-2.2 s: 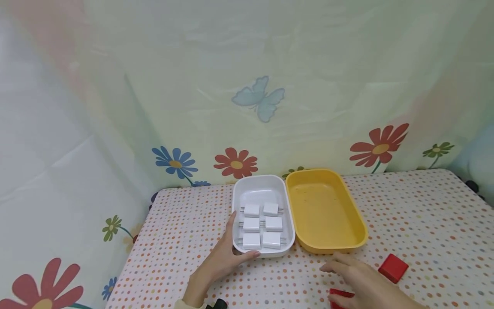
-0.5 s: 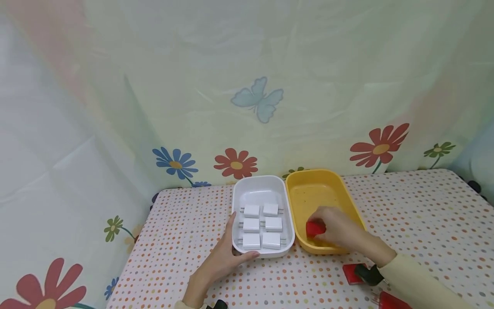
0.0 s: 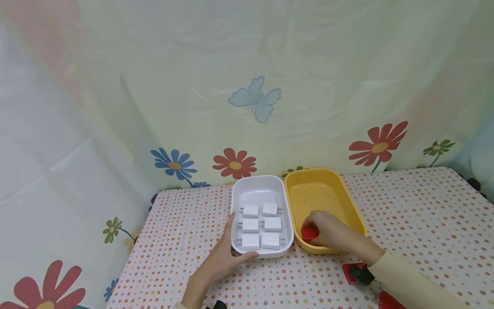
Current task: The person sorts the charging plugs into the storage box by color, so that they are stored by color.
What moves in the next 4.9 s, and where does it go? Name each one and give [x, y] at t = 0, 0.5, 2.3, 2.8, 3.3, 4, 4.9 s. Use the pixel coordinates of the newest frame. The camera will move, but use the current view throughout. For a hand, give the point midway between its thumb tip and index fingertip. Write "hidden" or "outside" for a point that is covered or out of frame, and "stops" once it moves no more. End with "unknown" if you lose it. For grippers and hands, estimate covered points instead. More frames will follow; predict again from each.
red charging plug: [390, 301] [390, 301] [395, 304] [359, 239] [314, 211] [308, 218] [310, 220]
right hand: [317, 235] [330, 240] outside [363, 243] [321, 216] [316, 221] [357, 232]

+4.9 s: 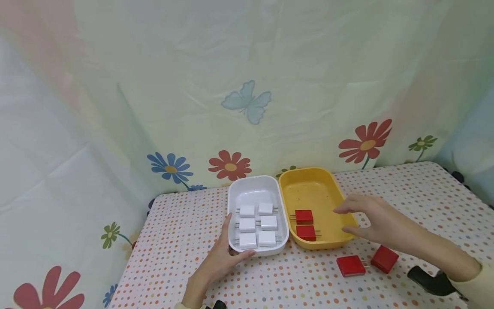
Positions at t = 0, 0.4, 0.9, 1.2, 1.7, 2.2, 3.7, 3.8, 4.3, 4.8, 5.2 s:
red charging plug: [350, 266] [350, 266] [350, 265] [350, 268] [354, 257] [333, 215] [331, 231] stops
right hand: [348, 226] [361, 261] [355, 269] [353, 272] [357, 262] [337, 220] [348, 227] [358, 229] [388, 263] stops

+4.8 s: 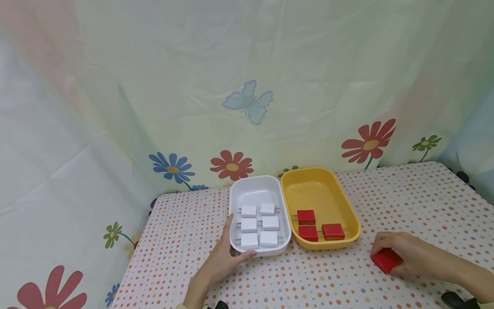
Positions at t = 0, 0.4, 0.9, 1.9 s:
red charging plug: [387, 259] [387, 260] [372, 225] [327, 213]
right hand: [389, 266] [388, 265] [376, 230] [332, 218]

